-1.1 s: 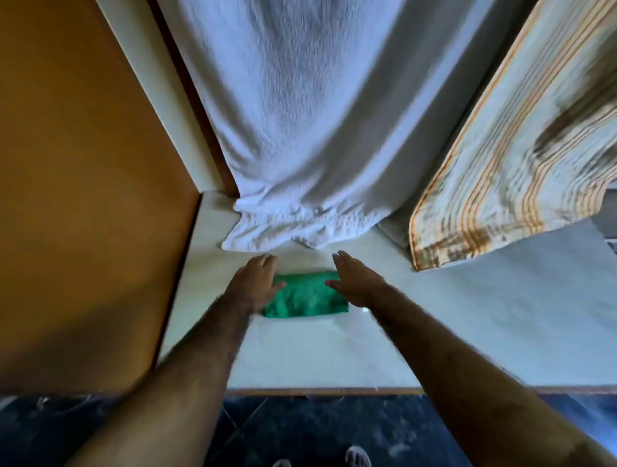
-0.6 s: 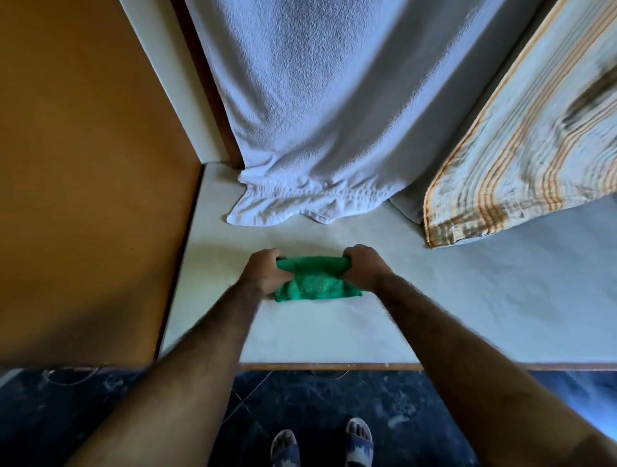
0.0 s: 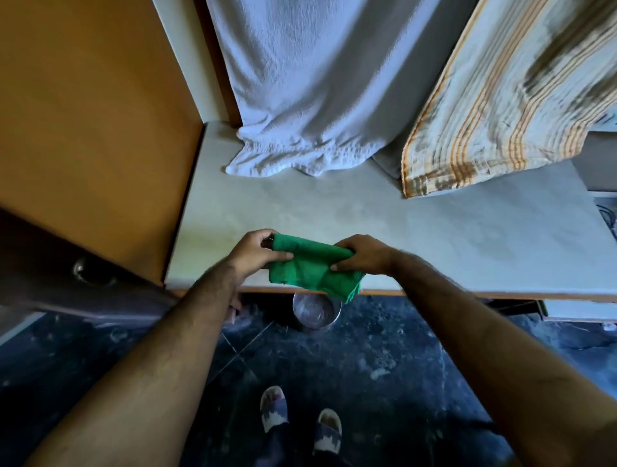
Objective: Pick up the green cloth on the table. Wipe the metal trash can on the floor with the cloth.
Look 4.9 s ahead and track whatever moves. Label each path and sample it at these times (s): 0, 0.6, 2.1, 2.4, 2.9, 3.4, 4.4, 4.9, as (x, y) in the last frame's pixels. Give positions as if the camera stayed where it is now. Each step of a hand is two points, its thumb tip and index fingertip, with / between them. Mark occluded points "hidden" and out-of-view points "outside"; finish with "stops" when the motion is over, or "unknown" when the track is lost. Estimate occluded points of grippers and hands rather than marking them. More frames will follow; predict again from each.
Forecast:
green cloth: (313, 267) (287, 370) (292, 319) (323, 317) (318, 313) (291, 319) (329, 314) (303, 307)
perforated metal trash can: (316, 310) (316, 310) (311, 332) (308, 335) (307, 334) (312, 337) (313, 332) (311, 331)
left hand: (290, 260)/(285, 250) (286, 343)/(299, 353) (295, 308)/(294, 309) (325, 317)/(326, 307) (322, 303)/(323, 302) (296, 309)/(294, 307) (328, 316)/(330, 307) (309, 299)/(307, 296)
right hand: (333, 269)/(332, 261) (291, 375)/(291, 371) (323, 344)/(321, 328) (323, 344)/(322, 336) (314, 339)/(316, 331) (320, 330)/(321, 326) (321, 330)/(322, 325) (318, 336)/(318, 330)

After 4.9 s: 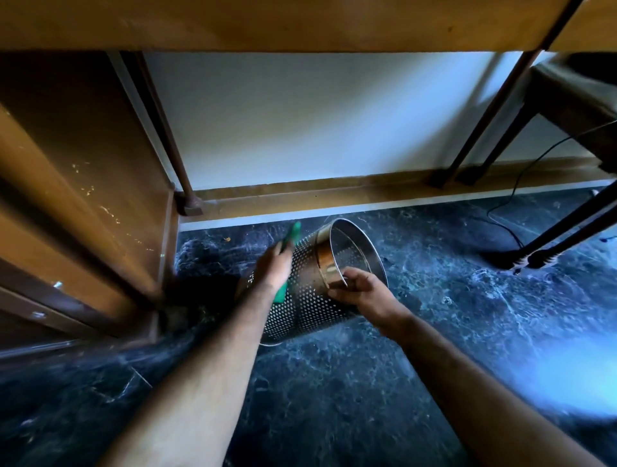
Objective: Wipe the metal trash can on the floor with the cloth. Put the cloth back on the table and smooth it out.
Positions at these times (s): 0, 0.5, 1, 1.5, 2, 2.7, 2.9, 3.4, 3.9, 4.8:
green cloth: (287, 258) (270, 285) (313, 270) (307, 249) (276, 248) (251, 262) (251, 262) (293, 208) hidden outside
perforated metal trash can: (316, 283) (317, 294) (320, 299) (319, 297) (320, 274) (317, 260) (325, 228) stops
left hand: (296, 235)/(291, 241) (271, 268)/(268, 273) (313, 267)/(312, 257) (320, 222)/(315, 229) (266, 229)/(257, 229) (234, 243)/(244, 245) (228, 241)/(251, 251) (214, 163)/(284, 189) unknown
right hand: (332, 296)/(327, 286) (332, 284)/(325, 273) (328, 271)/(326, 267) (307, 301)/(311, 295) (308, 282)/(304, 275) (293, 298)/(288, 264) (288, 326)/(266, 250) (356, 188)/(309, 187) unknown

